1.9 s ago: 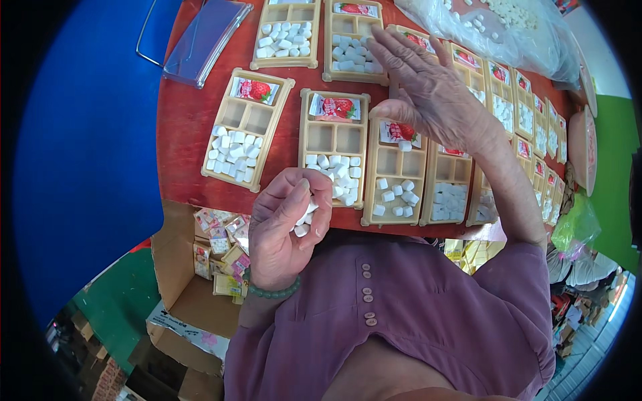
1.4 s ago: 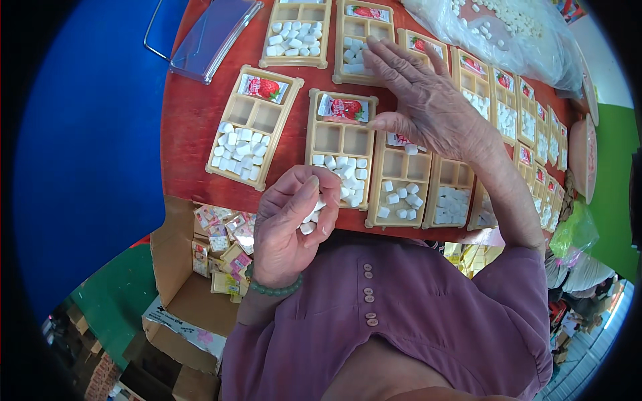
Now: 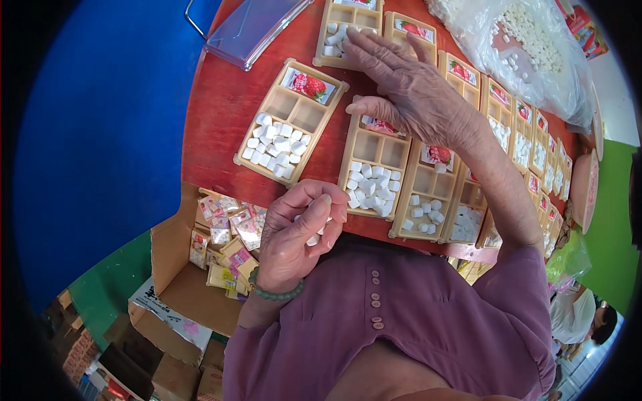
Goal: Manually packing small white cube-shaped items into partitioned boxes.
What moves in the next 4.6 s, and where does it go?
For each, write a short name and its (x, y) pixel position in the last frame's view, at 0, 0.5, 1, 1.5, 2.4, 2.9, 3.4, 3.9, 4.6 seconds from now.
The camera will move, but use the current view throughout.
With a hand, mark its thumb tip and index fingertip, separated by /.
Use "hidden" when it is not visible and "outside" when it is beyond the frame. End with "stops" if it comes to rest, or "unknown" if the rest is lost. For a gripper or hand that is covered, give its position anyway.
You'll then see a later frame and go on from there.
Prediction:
handful of small white cubes: (316, 233) (314, 234) (313, 233) (312, 232) (310, 229) (309, 224) stops
right hand: (351, 114)/(348, 45) (339, 101)/(335, 35) (327, 77)/(338, 15) (334, 92)/(340, 29) (351, 92)/(356, 29) (364, 76)/(364, 38) (361, 56)/(360, 46) (353, 32)/(356, 21) (337, 42)/(337, 33)

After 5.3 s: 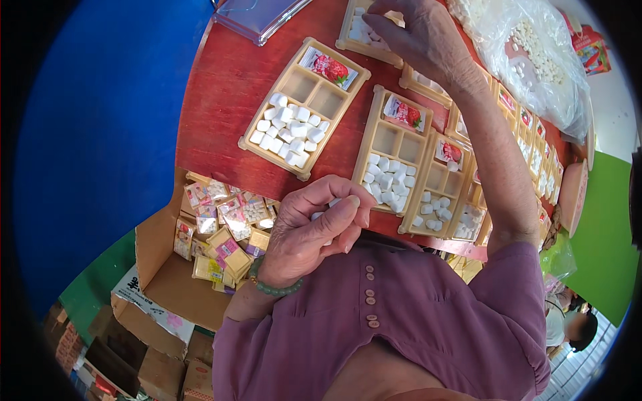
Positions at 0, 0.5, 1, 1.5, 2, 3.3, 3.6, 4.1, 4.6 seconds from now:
handful of small white cubes: (325, 217) (325, 216) (335, 226) (336, 228) (328, 216) (246, 107) (242, 102) hidden hidden
left hand: (347, 199)/(366, 204) (346, 201)/(366, 204) (336, 183)/(364, 197) (335, 187)/(366, 200) (311, 168)/(358, 177) (267, 89)/(263, 80) (263, 86)/(258, 78) (262, 84)/(258, 76) (266, 86)/(261, 84)
right hand: (372, 20)/(372, 20) (389, 23)/(387, 19) (384, 36)/(381, 31) (364, 40)/(363, 34) (375, 92)/(371, 84) (305, 194)/(278, 115) (294, 169)/(286, 86) (293, 175)/(278, 92) (300, 165)/(287, 83)

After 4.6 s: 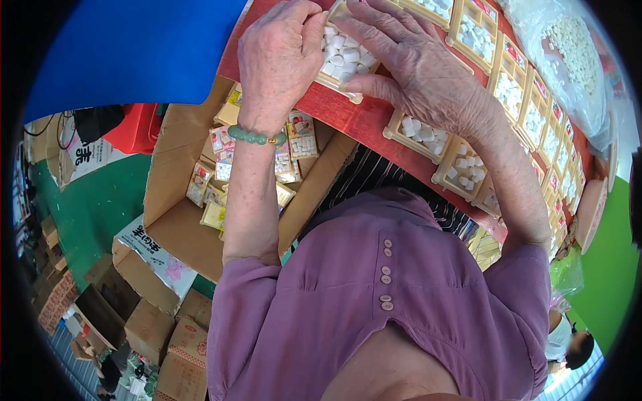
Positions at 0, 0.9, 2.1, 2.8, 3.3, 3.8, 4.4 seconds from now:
handful of small white cubes: hidden hidden (297, 31) (290, 24) (279, 23) (362, 161) (364, 152)
left hand: (327, 13)/(322, 11) (326, 17)/(322, 14) (324, 18)/(318, 12) (314, 14)/(308, 7) (308, 10)/(302, 8) (390, 136)/(395, 119) (390, 137)/(398, 110)
right hand: (348, 85)/(345, 17) (355, 130)/(348, 41) (340, 130)/(329, 42) (432, 91)/(431, 20) (407, 178)/(418, 104) (402, 184)/(416, 112) (397, 187)/(403, 117)

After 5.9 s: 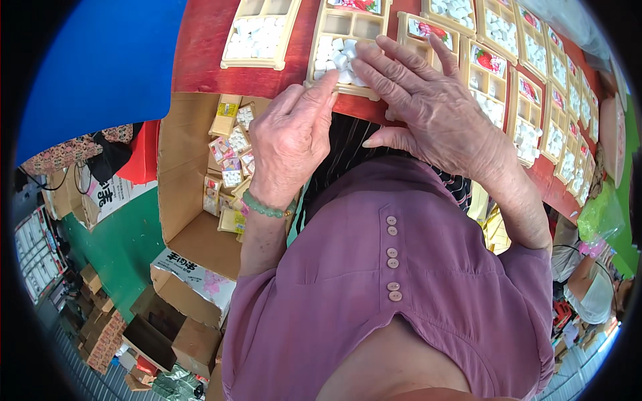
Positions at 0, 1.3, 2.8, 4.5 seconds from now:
left hand: (327, 98)/(331, 71) (341, 94)/(345, 68) (355, 108)/(367, 79) (406, 135)/(425, 91)
right hand: (374, 143)/(359, 60) (366, 139)/(354, 65) (417, 150)/(430, 78) (426, 143)/(438, 85)

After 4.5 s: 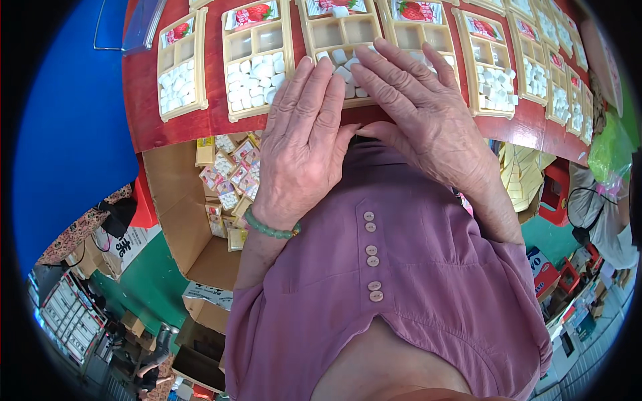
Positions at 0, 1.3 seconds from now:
left hand: (348, 126)/(342, 76) (354, 148)/(353, 90)
right hand: (373, 127)/(358, 63) (363, 164)/(355, 74)

